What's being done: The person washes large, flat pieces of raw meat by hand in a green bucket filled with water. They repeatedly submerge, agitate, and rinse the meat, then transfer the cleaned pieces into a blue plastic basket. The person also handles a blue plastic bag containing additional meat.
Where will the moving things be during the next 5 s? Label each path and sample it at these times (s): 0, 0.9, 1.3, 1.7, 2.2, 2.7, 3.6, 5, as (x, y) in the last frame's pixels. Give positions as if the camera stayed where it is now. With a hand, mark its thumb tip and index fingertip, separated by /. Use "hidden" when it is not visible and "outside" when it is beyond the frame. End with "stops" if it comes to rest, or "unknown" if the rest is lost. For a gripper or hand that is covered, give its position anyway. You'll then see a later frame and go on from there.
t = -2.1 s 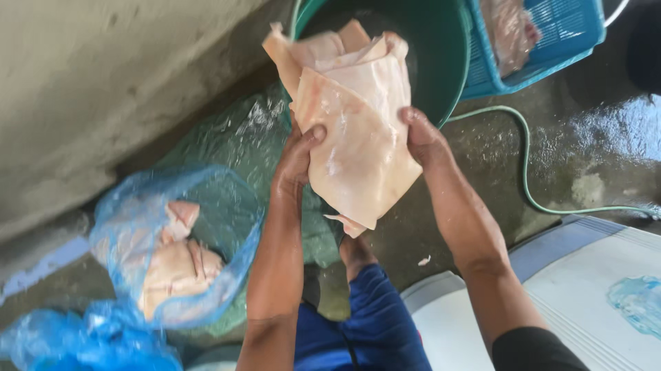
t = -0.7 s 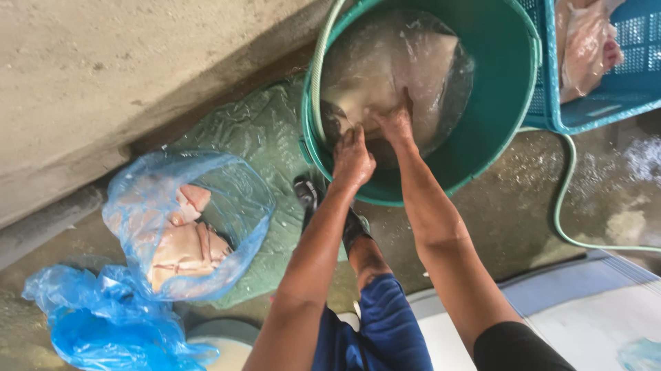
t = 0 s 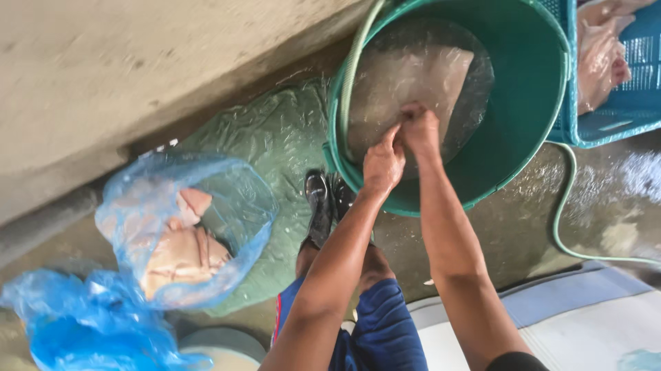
pork skin slab with red number stamp: (184, 256) (184, 256) (184, 256) (175, 227) (166, 251) (155, 282) (474, 78) (416, 75)
left hand: (399, 138)/(399, 121) (195, 267)/(187, 264) (198, 256)/(177, 254) (183, 250)/(166, 248) (192, 274)/(191, 272) (207, 349)/(207, 332) (440, 122)/(419, 110) (411, 87)/(390, 91)
right hand: (403, 114)/(406, 108) (191, 259)/(190, 240) (191, 218)/(198, 212) (178, 218)/(183, 215) (185, 244)/(184, 229) (212, 266)/(211, 230) (482, 118)/(478, 106) (421, 105)/(421, 109)

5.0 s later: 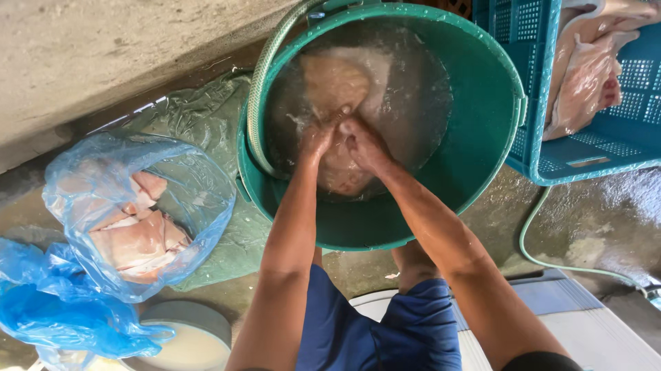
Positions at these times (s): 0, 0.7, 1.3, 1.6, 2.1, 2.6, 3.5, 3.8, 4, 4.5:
pork skin slab with red number stamp: (343, 103) (343, 117) (347, 123) (344, 125) (326, 99) (329, 108) (337, 126) (349, 135) (391, 136) (359, 112)
left hand: (336, 116)/(321, 116) (353, 155)/(347, 145) (339, 149)/(330, 146) (333, 132)/(330, 134) (339, 124)/(335, 129) (337, 122)/(334, 126) (355, 147)/(347, 151) (359, 159)/(357, 156) (383, 180)/(380, 157) (367, 145)/(355, 128)
right hand: (354, 129)/(357, 131) (352, 125)/(352, 120) (389, 114)/(385, 104) (418, 203)/(421, 188) (366, 176)/(365, 167) (392, 179)/(388, 174) (365, 134)/(380, 122) (375, 141)/(374, 121) (438, 172)/(444, 112) (387, 128)/(388, 114)

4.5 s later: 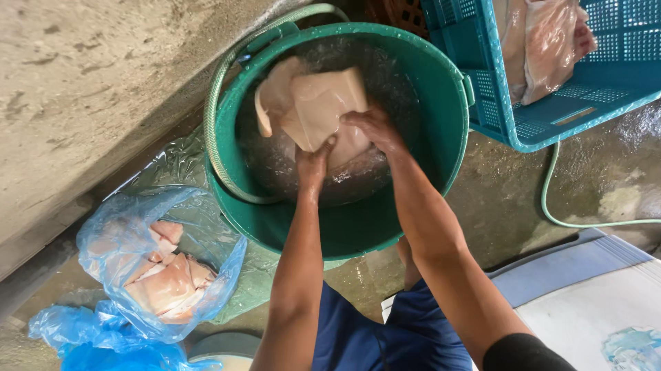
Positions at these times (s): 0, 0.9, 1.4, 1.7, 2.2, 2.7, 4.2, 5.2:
pork skin slab with red number stamp: (325, 111) (391, 148) (596, 225) (604, 137) outside (527, 12) (520, 27) (520, 27)
large square pork skin slab: hidden hidden hidden hidden hidden hidden (306, 110) (325, 151)
left hand: (337, 141)/(323, 128) (370, 190)/(361, 163) (547, 235)/(528, 189) (560, 148)/(548, 133) outside (521, 58)/(507, 11) (305, 110)/(301, 107) (309, 173)/(295, 159)
right hand: (351, 120)/(351, 106) (449, 210)/(434, 145) outside outside outside (544, 58)/(558, 27) (316, 135)/(308, 112) (357, 100)/(364, 81)

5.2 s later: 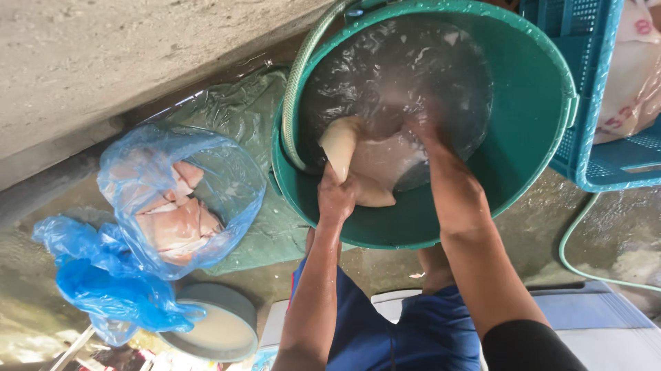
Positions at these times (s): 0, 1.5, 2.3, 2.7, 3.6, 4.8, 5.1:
large square pork skin slab: (367, 155) (370, 116) (386, 132) (387, 139) (366, 119) (542, 180) outside
left hand: (351, 176)/(340, 158) (361, 129)/(343, 117) (352, 134)/(357, 126) (356, 149)/(348, 150) (337, 124)/(352, 132) (558, 279)/(539, 221) outside
right hand: (409, 110)/(421, 93) (386, 127)/(383, 132) (396, 110)/(371, 112) (400, 139)/(402, 133) (384, 129)/(379, 122) (566, 268)/(539, 206) outside

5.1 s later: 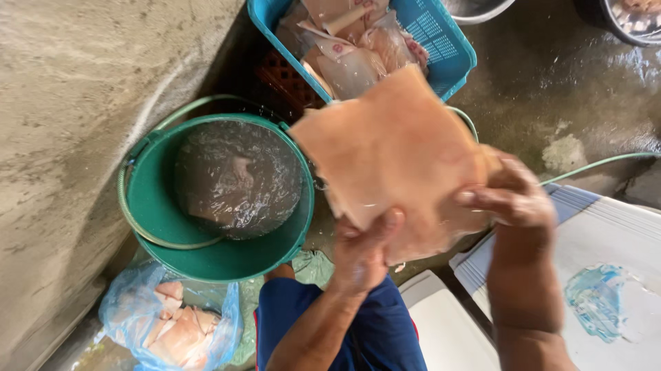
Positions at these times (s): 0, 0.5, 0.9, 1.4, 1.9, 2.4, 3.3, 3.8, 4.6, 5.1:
large square pork skin slab: (393, 165) (452, 134) (408, 28) (389, 58) (403, 62) stops
curled pork skin slab: hidden hidden hidden hidden hidden (230, 207) (228, 191) (246, 180) (242, 172) (249, 176)
small pork skin strip: hidden hidden hidden hidden hidden (288, 142) (266, 128) (266, 155) (280, 147) (249, 158)
left hand: (390, 218)/(389, 192) (447, 140)/(444, 134) (422, 41)/(411, 40) (416, 106)/(389, 91) (365, 109)/(346, 86) (252, 191)/(229, 186) (253, 208)/(244, 200) (274, 194)/(271, 186) (251, 202)/(245, 204) (286, 191)/(279, 187)
right hand: (468, 197)/(457, 161) (500, 115)/(493, 113) outside (447, 68)/(454, 55) (364, 101)/(362, 98) (277, 156)/(294, 145) (271, 158)/(264, 128) (266, 175)/(273, 160) (302, 161)/(304, 161) (253, 166)/(256, 168)

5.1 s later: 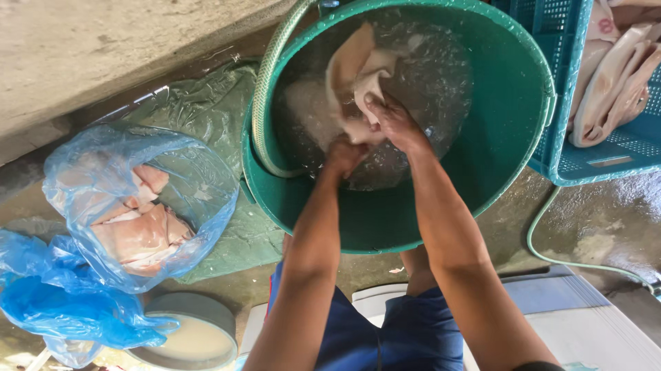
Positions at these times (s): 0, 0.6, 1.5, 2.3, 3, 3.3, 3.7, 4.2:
curled pork skin slab: (336, 103) (359, 147) outside outside (647, 67) stops
small pork skin strip: (372, 88) (400, 125) outside hidden hidden hidden hidden hidden
left hand: (370, 147)/(359, 135) (390, 173)/(383, 159) outside outside (637, 123)/outside (516, 102)/(528, 74) (359, 120)/(348, 102) (365, 99)/(382, 101)
right hand: (373, 102)/(369, 104) (408, 147)/(404, 133) outside outside/(660, 98) (646, 118)/(643, 109) (536, 110)/(531, 97) (410, 85)/(413, 87) (417, 115)/(406, 109)

